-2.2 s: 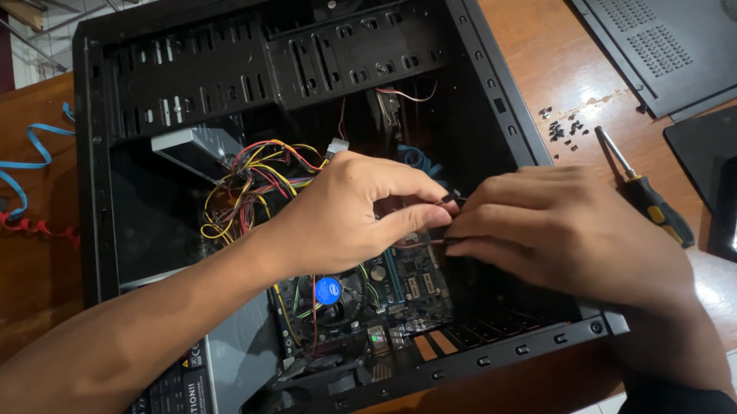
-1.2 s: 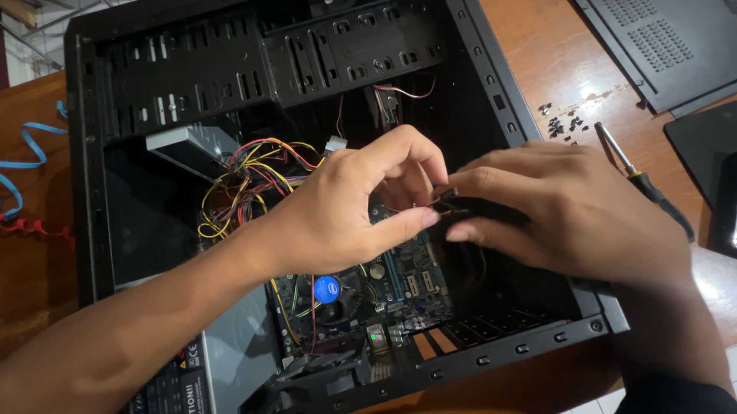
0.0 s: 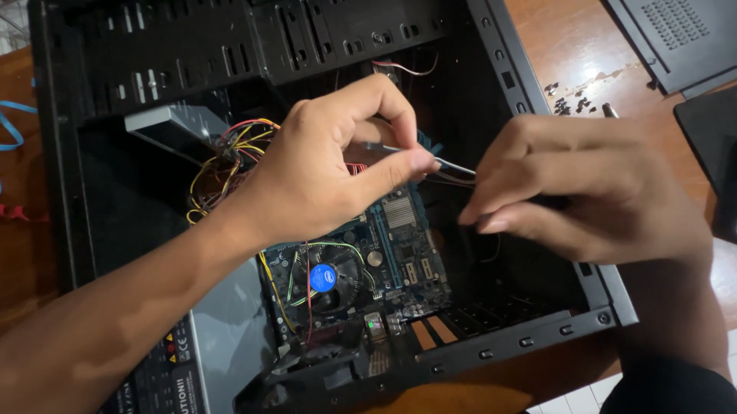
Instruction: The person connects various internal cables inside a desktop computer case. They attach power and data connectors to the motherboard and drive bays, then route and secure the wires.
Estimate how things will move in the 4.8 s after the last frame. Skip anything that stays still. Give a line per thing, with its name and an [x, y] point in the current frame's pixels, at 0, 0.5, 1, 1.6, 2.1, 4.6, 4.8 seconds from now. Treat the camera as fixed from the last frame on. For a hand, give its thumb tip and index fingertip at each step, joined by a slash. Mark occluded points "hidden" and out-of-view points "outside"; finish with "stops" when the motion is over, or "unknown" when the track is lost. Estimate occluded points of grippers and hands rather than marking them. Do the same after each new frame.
thin front-panel wires with black connectors: [454, 170] [446, 186] [418, 182] [424, 183] [425, 183] [420, 199] [425, 197]
left hand: [432, 162]/[406, 152] [430, 200]/[427, 189] [365, 178]/[349, 179] [369, 176]/[359, 176] [373, 177]/[357, 177] [373, 191]/[355, 194] [383, 190]/[371, 192]
right hand: [485, 233]/[472, 218] [459, 231]/[467, 212] [453, 209]/[462, 200] [453, 223]/[461, 204] [451, 221]/[460, 209] unknown

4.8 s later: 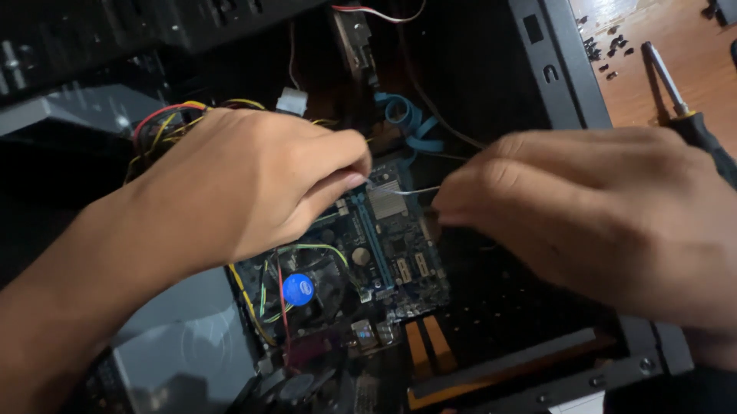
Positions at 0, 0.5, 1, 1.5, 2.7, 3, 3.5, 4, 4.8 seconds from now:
thin front-panel wires with black connectors: [408, 191] [381, 185] [396, 172] [392, 179] [392, 178] [392, 178] [393, 183] [371, 178] [374, 180]
left hand: [353, 179]/[339, 182] [359, 164]/[344, 158] [365, 162]/[362, 145] [358, 168]/[359, 154] [313, 155]/[372, 148] [316, 154]/[371, 151] [319, 159]/[377, 155] [314, 163]/[358, 161] [346, 199]/[340, 137]
right hand: [451, 202]/[453, 194] [445, 247]/[447, 267] [431, 240]/[414, 236] [409, 240]/[420, 247] [405, 239]/[410, 243] [404, 237]/[408, 237] [412, 253]/[420, 248] [397, 212]/[408, 218] [397, 201]/[415, 177]

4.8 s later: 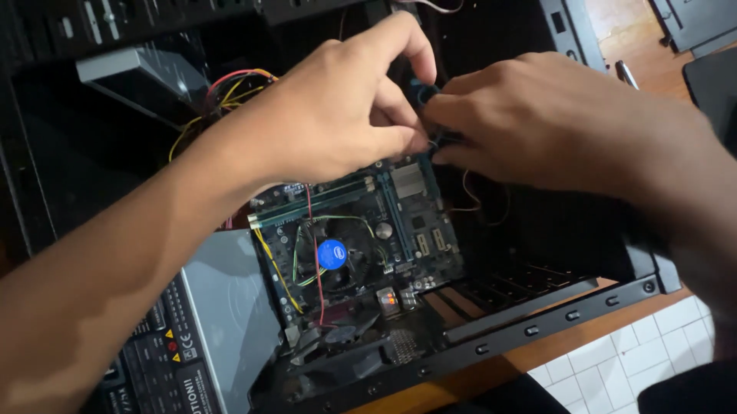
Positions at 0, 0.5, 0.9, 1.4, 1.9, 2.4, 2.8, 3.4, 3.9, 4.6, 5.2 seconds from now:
thin front-panel wires with black connectors: [435, 140] [483, 136] [491, 122] [489, 126] [486, 119] [483, 128] [486, 134] [489, 137] [482, 131] [464, 162] hidden
left hand: [420, 150]/[421, 96] [472, 145]/[491, 108] [479, 102]/[484, 114] [483, 119]/[497, 117] [472, 110]/[476, 114] [467, 128]/[464, 137] [464, 130]/[462, 138] [477, 131]/[475, 141] [470, 125]/[468, 135] [452, 140]/[437, 141] [448, 138]/[430, 143]
right hand: [446, 164]/[463, 144] [483, 160]/[491, 143] [484, 145]/[490, 132] [487, 144]/[497, 130] [491, 135]/[492, 121] [489, 133]/[501, 116] [502, 133]/[498, 126] [506, 138]/[501, 133] [497, 131]/[499, 122] [479, 155]/[494, 157] [465, 189]/[476, 194]

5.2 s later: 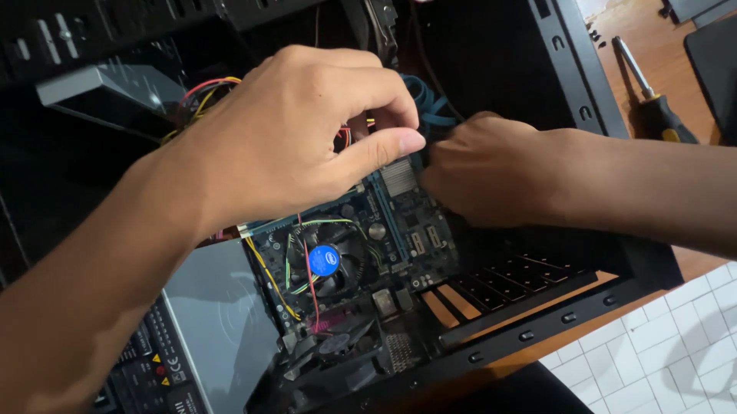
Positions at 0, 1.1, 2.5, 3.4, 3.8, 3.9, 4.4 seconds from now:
thin front-panel wires with black connectors: hidden hidden [453, 135] [476, 150] [485, 156] stops
left hand: [417, 141]/[401, 145] [422, 148]/[405, 152] [415, 152]/[394, 153] [409, 155]/[394, 160] [397, 144]/[390, 132] [369, 128]/[367, 113] [325, 89]/[332, 75]
right hand: [452, 185]/[464, 188] [430, 191]/[446, 199] [435, 212]/[455, 217] [425, 201]/[434, 206] [406, 206]/[415, 212] [410, 199]/[422, 208] [409, 218]/[420, 217]

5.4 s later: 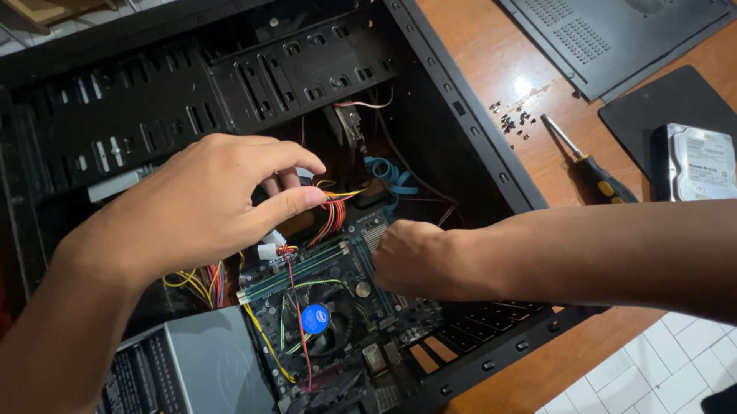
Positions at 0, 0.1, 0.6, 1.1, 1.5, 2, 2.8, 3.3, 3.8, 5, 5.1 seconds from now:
thin front-panel wires with black connectors: [447, 212] [446, 213] [451, 214] [461, 216] [457, 216] [454, 215] [457, 226] [451, 230] [449, 229] [424, 238] [424, 236]
left hand: [317, 192]/[321, 181] [318, 191]/[322, 181] [325, 200]/[328, 190] [405, 258]/[398, 248] [461, 287]/[475, 287] [465, 291]/[467, 293] [455, 248]/[426, 244] [435, 234]/[441, 215] [439, 235]/[442, 203] [406, 251]/[400, 221] [395, 256]/[392, 222]
right hand: [398, 275]/[404, 272] [400, 276]/[403, 272] [395, 258]/[410, 256] [482, 216]/[471, 195] [482, 206]/[471, 178] [490, 211]/[473, 184] [465, 257]/[468, 243] [456, 240]/[485, 228] [463, 221]/[461, 218] [459, 241]/[453, 248] [472, 243]/[461, 251]

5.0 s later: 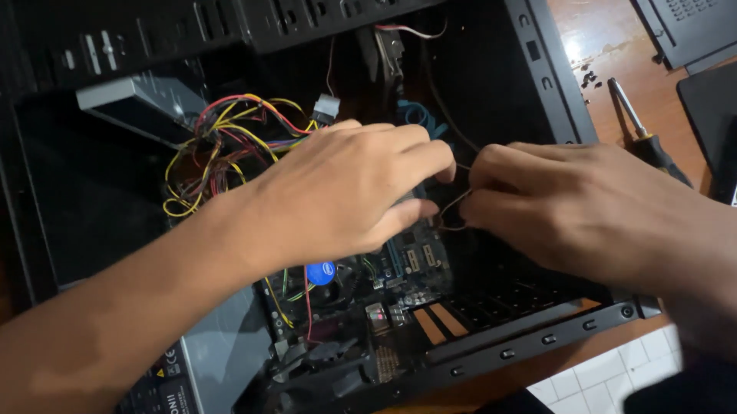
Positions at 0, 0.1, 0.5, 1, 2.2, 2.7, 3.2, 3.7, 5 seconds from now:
thin front-panel wires with black connectors: [454, 204] [452, 202] [475, 175] [474, 177] [466, 164] [450, 185] [427, 216] [447, 172] [421, 216]
left hand: [431, 216]/[431, 181] [415, 218]/[419, 180] [378, 238]/[367, 202] [377, 240]/[369, 203] [385, 242]/[366, 205] [384, 243]/[369, 202] [405, 213]/[392, 212] [433, 188]/[431, 184] [397, 217]/[396, 230]
right hand: [495, 213]/[486, 221] [505, 217]/[492, 224] [468, 235]/[450, 239] [442, 246]/[451, 244] [428, 225]/[448, 231] [448, 210]/[425, 201] [432, 189]/[430, 200] [446, 153]/[462, 150] [433, 220]/[433, 210]

